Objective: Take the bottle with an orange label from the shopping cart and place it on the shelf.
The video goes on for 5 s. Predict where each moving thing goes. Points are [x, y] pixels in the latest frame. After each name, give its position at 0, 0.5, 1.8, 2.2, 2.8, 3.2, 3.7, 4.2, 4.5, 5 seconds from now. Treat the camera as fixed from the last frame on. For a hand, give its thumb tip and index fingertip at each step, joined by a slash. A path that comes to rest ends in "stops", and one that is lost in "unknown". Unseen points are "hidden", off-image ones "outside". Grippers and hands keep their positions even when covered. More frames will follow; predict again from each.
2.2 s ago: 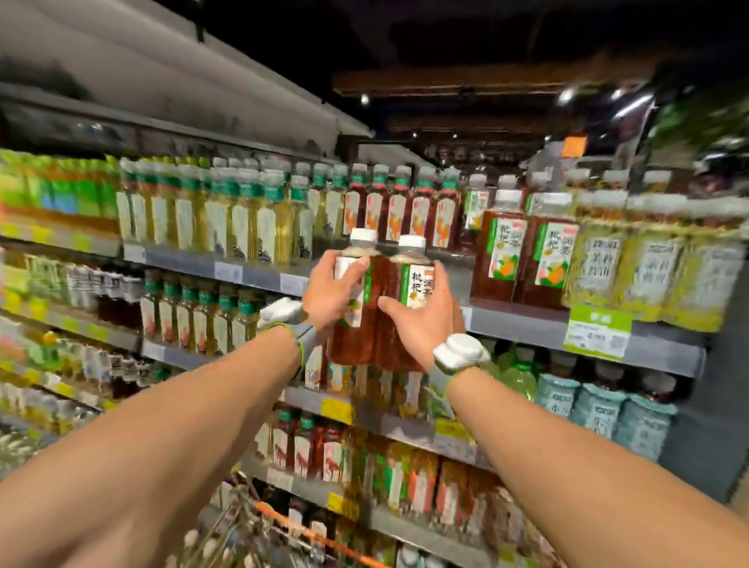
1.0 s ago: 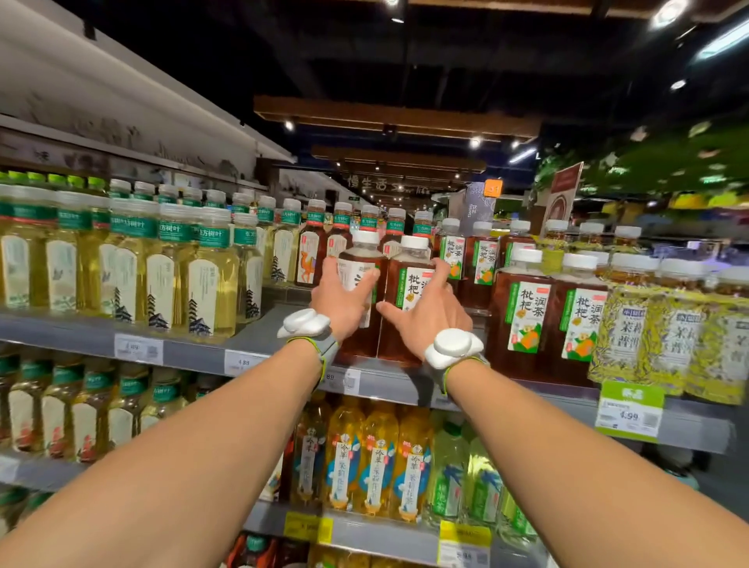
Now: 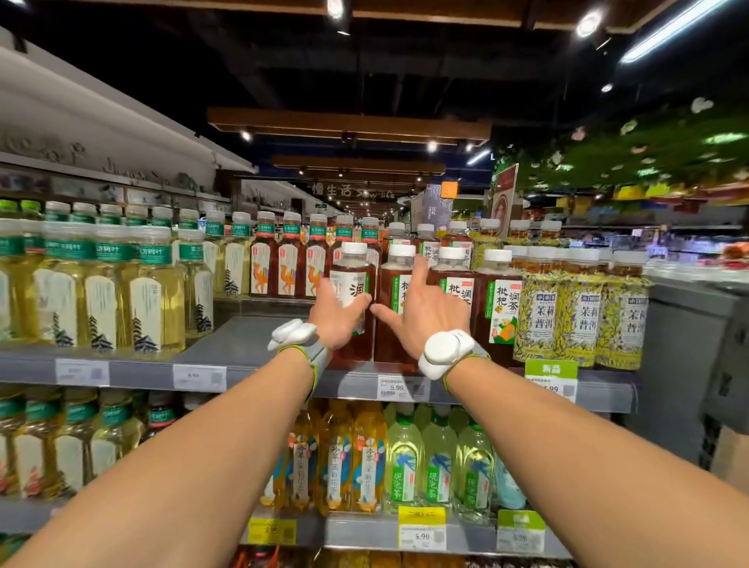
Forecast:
loquat tea bottle with white cap: [351, 302] [315, 285] [521, 297] [511, 301] [501, 301] [494, 309] [498, 306] [501, 316] stops
left hand: [370, 295]/[339, 282] [323, 259]/[307, 257] [445, 312]/[459, 266] [456, 300]/[467, 258] [457, 305]/[469, 256] [459, 305]/[469, 257] [459, 320]/[465, 260] [418, 509]/[420, 485] outside outside
right hand: [378, 301]/[428, 252] [350, 307]/[382, 276] [489, 308]/[565, 257] [483, 313]/[550, 252] [472, 319]/[529, 262] [476, 319]/[520, 269] [486, 333]/[507, 323] [448, 492]/[446, 503] outside outside

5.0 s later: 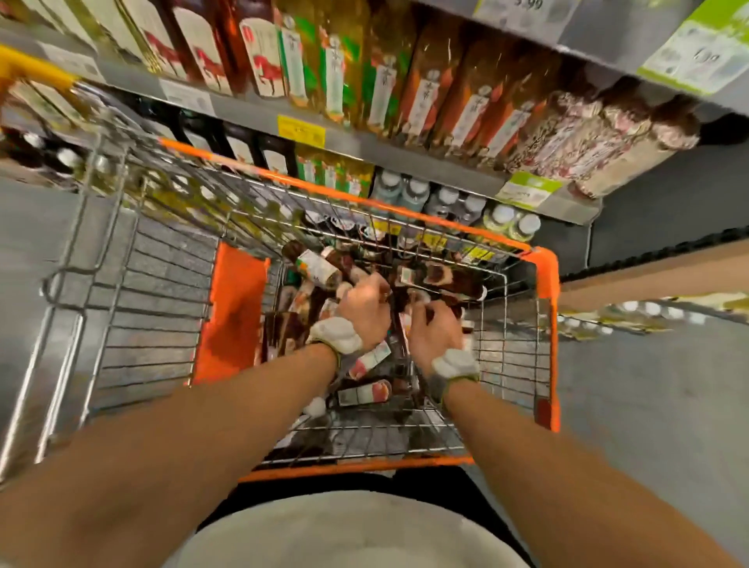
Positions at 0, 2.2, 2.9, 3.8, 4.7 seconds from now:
loquat tea bottle with white cap: hidden [452, 362] [427, 335] hidden hidden
left hand: [385, 293]/[385, 288] [452, 367]/[434, 363] [394, 268]/[380, 276] unknown
right hand: [420, 299]/[420, 306] [464, 362]/[479, 364] [428, 277]/[444, 283] unknown

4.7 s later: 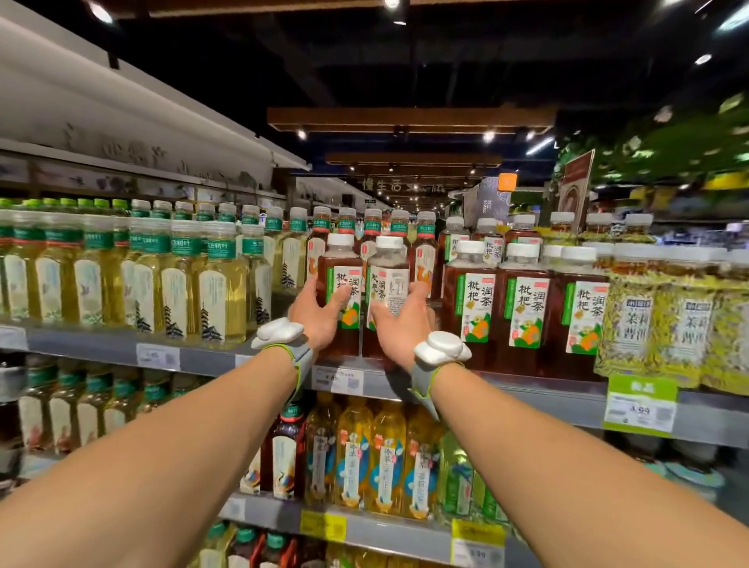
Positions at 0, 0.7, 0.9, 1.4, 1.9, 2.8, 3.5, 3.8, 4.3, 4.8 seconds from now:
loquat tea bottle with white cap: [339, 295] [343, 294] [347, 292] [329, 283] [453, 288] [461, 295] stops
loquat tea bottle with white cap: [387, 296] [391, 295] [393, 292] [389, 274] [523, 288] [521, 301] [512, 303] stops
left hand: [350, 284]/[336, 279] [342, 285]/[332, 287] [342, 287]/[328, 283] [330, 287]/[308, 280] [475, 287]/[433, 264] [477, 301]/[447, 276] [470, 306]/[441, 297] [465, 319]/[441, 311] [446, 330]/[438, 316] [427, 530]/[433, 535]
right hand: [375, 301]/[404, 290] [359, 301]/[404, 291] [361, 300]/[409, 290] [359, 292]/[411, 259] [509, 298]/[570, 276] [503, 318]/[559, 309] [501, 321]/[550, 302] [514, 325]/[542, 305] [511, 352]/[520, 358] [459, 538]/[460, 552]

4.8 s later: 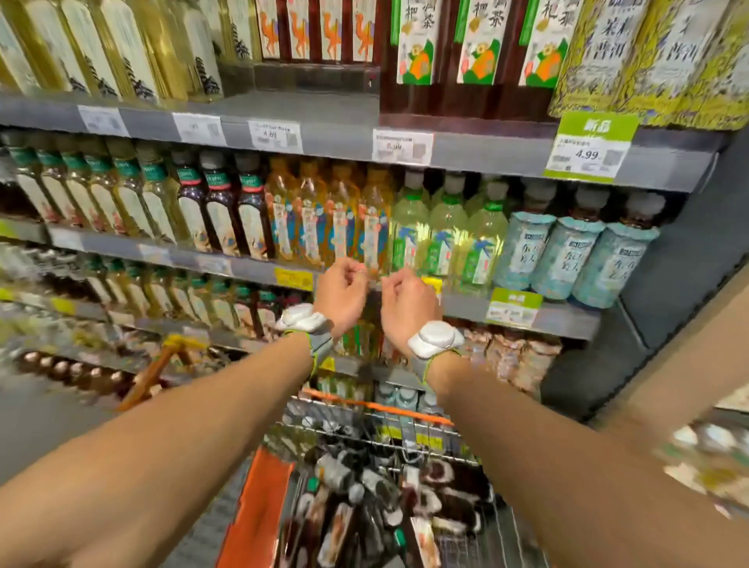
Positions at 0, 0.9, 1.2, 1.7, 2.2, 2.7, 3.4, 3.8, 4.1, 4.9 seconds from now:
loquat tea bottle with white cap: hidden hidden [293, 552] [293, 552] [305, 554] [385, 540] [386, 552] [377, 536] [349, 514] [275, 368]
loquat tea bottle with white cap: [445, 508] [445, 508] [445, 508] [445, 508] [445, 508] [445, 508] [441, 516] [429, 527] [392, 540] [320, 400]
left hand: [362, 275]/[366, 278] [288, 490]/[289, 508] [289, 552]/[276, 543] outside/[275, 557] [314, 565]/[289, 551] [393, 552]/[379, 531] [392, 532]/[369, 535] [387, 538]/[363, 521] [371, 517]/[340, 490] [294, 387]/[273, 355]
right hand: [386, 279]/[387, 290] [302, 502]/[307, 519] [317, 551]/[321, 567] outside outside [410, 551]/outside [425, 495]/[414, 521] [415, 521]/[408, 531] [388, 521]/[381, 529] [302, 425]/[302, 432]

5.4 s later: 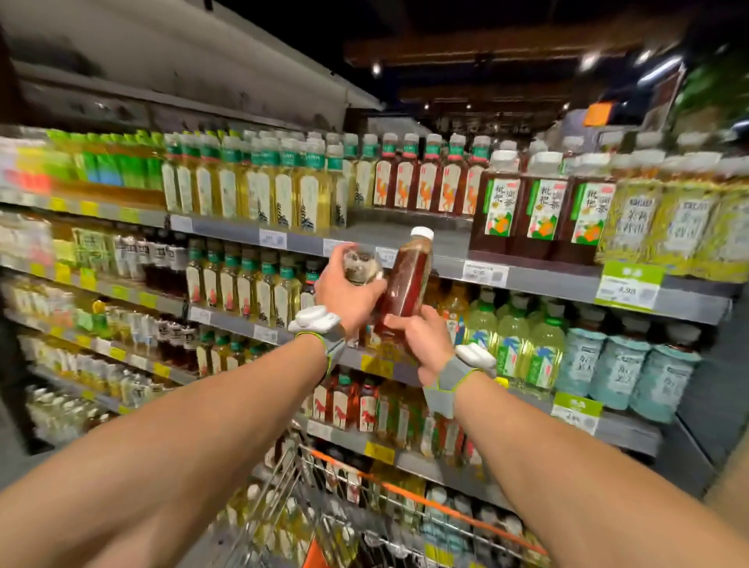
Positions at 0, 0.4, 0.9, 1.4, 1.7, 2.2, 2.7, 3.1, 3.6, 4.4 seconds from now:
loquat tea bottle with white cap: [362, 269] [348, 171] [380, 192] [382, 218] [387, 221] [393, 194] [387, 198] [389, 199] [386, 198] [406, 168]
loquat tea bottle with white cap: [406, 283] [394, 176] [416, 190] [414, 201] [421, 201] [429, 202] [423, 202] [423, 201] [423, 200] [445, 171]
left hand: [384, 284]/[364, 256] [366, 179]/[345, 146] [390, 205]/[375, 177] [395, 215]/[377, 221] [395, 218]/[376, 226] [393, 206]/[384, 217] [390, 223]/[385, 201] [397, 208]/[388, 200] [385, 185]/[379, 195] [406, 175]/[392, 161]
right hand: [377, 324]/[399, 312] [367, 206]/[397, 198] [392, 219]/[437, 206] [390, 220]/[433, 216] [395, 223]/[434, 221] [406, 219]/[443, 217] [400, 221]/[437, 215] [404, 213]/[443, 212] [399, 211]/[436, 208] [418, 189]/[462, 174]

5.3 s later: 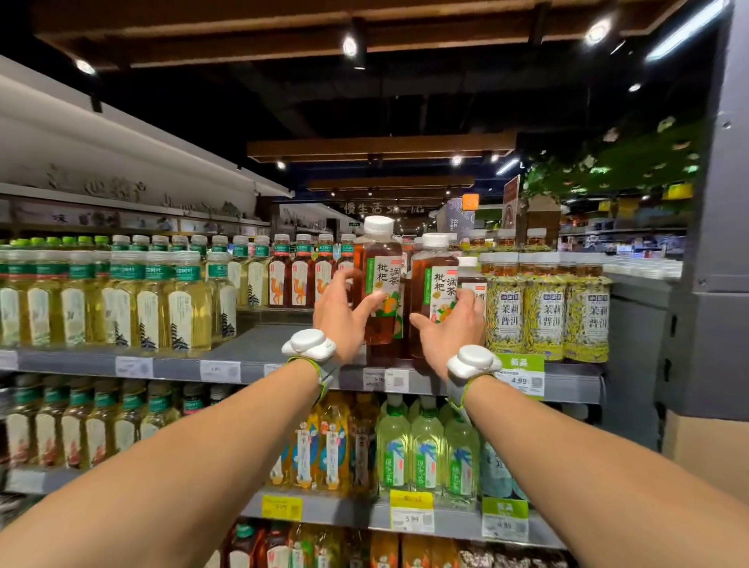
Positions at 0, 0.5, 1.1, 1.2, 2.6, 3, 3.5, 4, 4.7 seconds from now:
loquat tea bottle with white cap: [379, 283] [374, 292] [388, 303] [394, 303] [469, 305] [466, 307] [468, 305] hidden hidden
left hand: [381, 290]/[358, 274] [377, 301]/[355, 284] [394, 312]/[371, 294] [394, 316]/[375, 298] [429, 307]/[440, 269] [424, 312]/[439, 271] [427, 330]/[430, 295] [365, 547]/[365, 545] outside
right hand: [411, 312]/[454, 292] [404, 323]/[443, 302] [403, 290]/[427, 286] [387, 293]/[421, 275] [451, 295]/[488, 283] [449, 301]/[486, 285] [455, 324]/[468, 331] [392, 541]/[395, 562] outside

